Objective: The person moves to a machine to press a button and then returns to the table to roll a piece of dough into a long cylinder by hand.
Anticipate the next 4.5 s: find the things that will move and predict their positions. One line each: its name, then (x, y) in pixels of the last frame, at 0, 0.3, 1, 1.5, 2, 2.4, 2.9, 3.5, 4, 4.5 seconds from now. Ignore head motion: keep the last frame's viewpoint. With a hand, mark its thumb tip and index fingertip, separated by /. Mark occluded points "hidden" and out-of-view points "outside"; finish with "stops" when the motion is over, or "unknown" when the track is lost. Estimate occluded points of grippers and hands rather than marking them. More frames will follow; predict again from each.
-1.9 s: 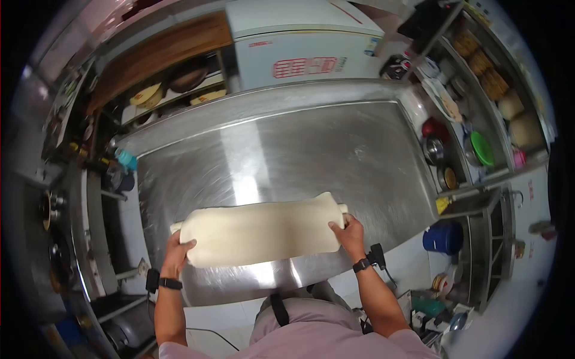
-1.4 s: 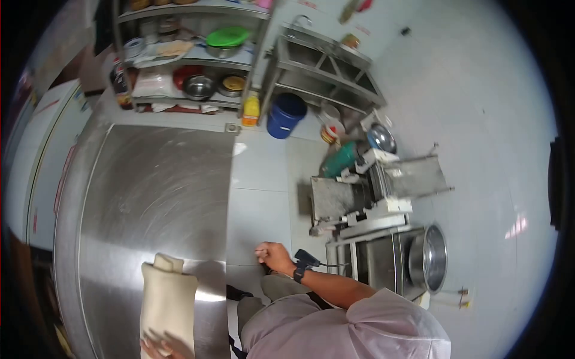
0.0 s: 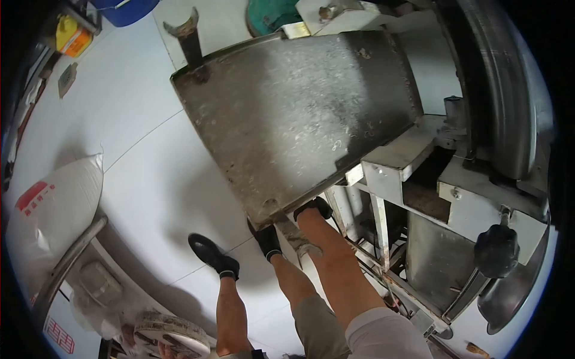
dough sheeter's folding metal tray: (296, 121) (296, 121) (296, 121) (296, 121) (296, 121) (316, 114) (334, 103) hidden hidden hidden
left hand: (179, 353)/(167, 343) (175, 353)/(162, 344) (151, 350)/(142, 338) (148, 339)/(142, 330) outside outside outside unknown
right hand: (285, 185)/(287, 175) (293, 209)/(292, 205) (348, 68)/(363, 83) (358, 73)/(363, 76) (178, 161)/(183, 159) (233, 179)/(230, 174) (273, 145)/(273, 142) unknown

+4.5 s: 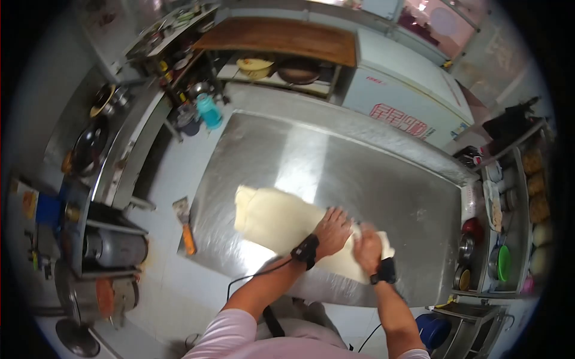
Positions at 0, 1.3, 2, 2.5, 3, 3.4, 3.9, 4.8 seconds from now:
pale dough: (305, 229) (291, 236) (282, 283) (289, 281) (312, 263) (332, 246) (326, 225) (331, 238)
metal scraper with orange handle: (185, 224) (185, 218) outside outside hidden hidden hidden hidden
left hand: (347, 232)/(346, 221) (193, 231)/(185, 233) unknown
right hand: (355, 239)/(361, 230) (364, 215)/(368, 218) unknown

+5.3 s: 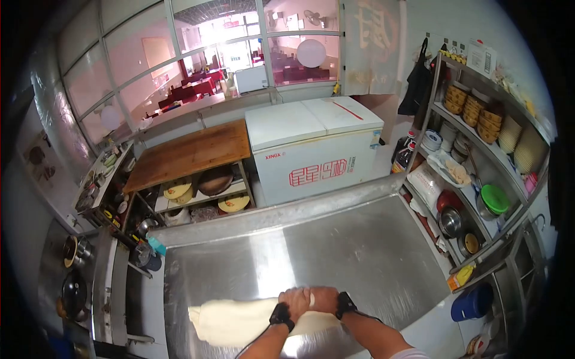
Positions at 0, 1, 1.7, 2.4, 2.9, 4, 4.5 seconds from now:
pale dough: (265, 321) (269, 326) (265, 320) (260, 324) (259, 315) (260, 323) (252, 327)
left hand: (308, 290)/(303, 297) (319, 310)/(313, 310) (320, 300)/(315, 303) (274, 322)/(272, 318) (273, 289)/(269, 293) (264, 298)/(255, 299) (250, 320)/(247, 319)
right hand: (303, 306)/(308, 297) (313, 321)/(318, 313) (319, 312)/(320, 306) (270, 325)/(272, 315) (274, 301)/(277, 297) (266, 319)/(267, 302) (252, 326)/(251, 320)

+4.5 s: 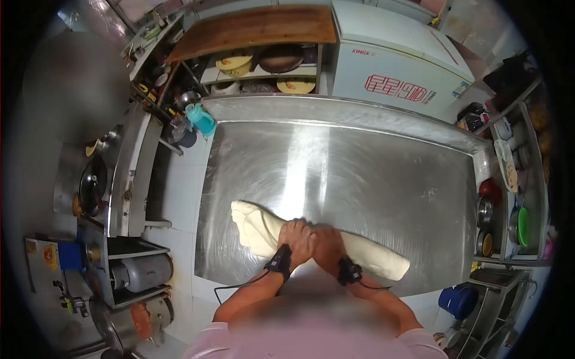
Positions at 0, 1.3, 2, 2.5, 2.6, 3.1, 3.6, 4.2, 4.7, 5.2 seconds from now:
pale dough: (314, 244) (312, 228) (306, 237) (307, 230) (304, 229) (311, 228) (318, 227) (315, 230) (316, 227) (315, 233)
left hand: (314, 234)/(310, 231) (296, 196)/(292, 193) (272, 223)/(270, 219) (253, 191)/(251, 193) (232, 187)/(235, 190) (248, 198)/(251, 194) (253, 175)/(259, 179) (256, 201)/(254, 190) (242, 182)/(250, 183) (256, 210)/(257, 210)
right hand: (312, 241)/(312, 233) (294, 211)/(297, 210) (272, 232)/(277, 219) (268, 225)/(281, 201) (262, 229)/(276, 201) (260, 220)/(273, 197) (266, 210)/(276, 192) (254, 226)/(271, 198) (258, 213)/(273, 194) (255, 230)/(262, 206)

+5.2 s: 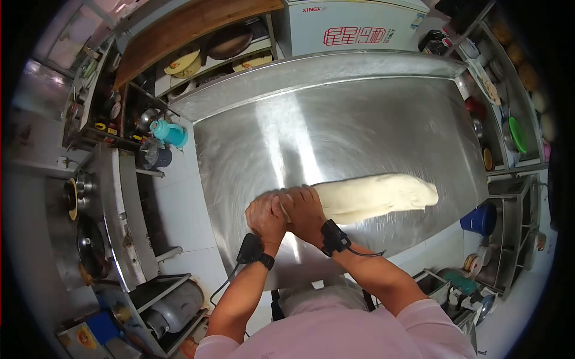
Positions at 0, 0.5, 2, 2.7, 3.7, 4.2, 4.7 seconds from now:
pale dough: (346, 200) (345, 193) (351, 198) (359, 213) (359, 210) (350, 190) (351, 203)
left hand: (275, 200)/(275, 200) (269, 167)/(268, 174) (299, 208)/(293, 199) (329, 223)/(322, 220) (345, 209)/(337, 211) (331, 180)/(325, 188) (357, 198)/(348, 202)
right hand: (281, 222)/(280, 194) (276, 194)/(278, 171) (297, 215)/(298, 207) (320, 236)/(324, 233) (336, 226)/(338, 221) (329, 187)/(335, 174) (347, 209)/(349, 201)

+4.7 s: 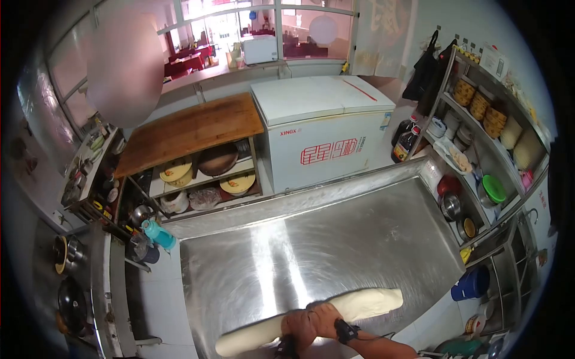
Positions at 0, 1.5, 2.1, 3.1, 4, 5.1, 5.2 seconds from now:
pale dough: (313, 319) (322, 324) (318, 307) (325, 307) (339, 296) (337, 304) (346, 307)
left hand: (316, 315)/(310, 318) (346, 317)/(340, 320) (336, 290)/(330, 293) (361, 280)/(353, 285) (368, 265)/(363, 266) (384, 273)/(379, 274) (391, 289)/(386, 290)
right hand: (310, 323)/(311, 316) (342, 327)/(342, 320) (336, 293)/(337, 287) (356, 285)/(359, 275) (366, 275)/(369, 267) (385, 282)/(386, 274) (391, 305)/(390, 291)

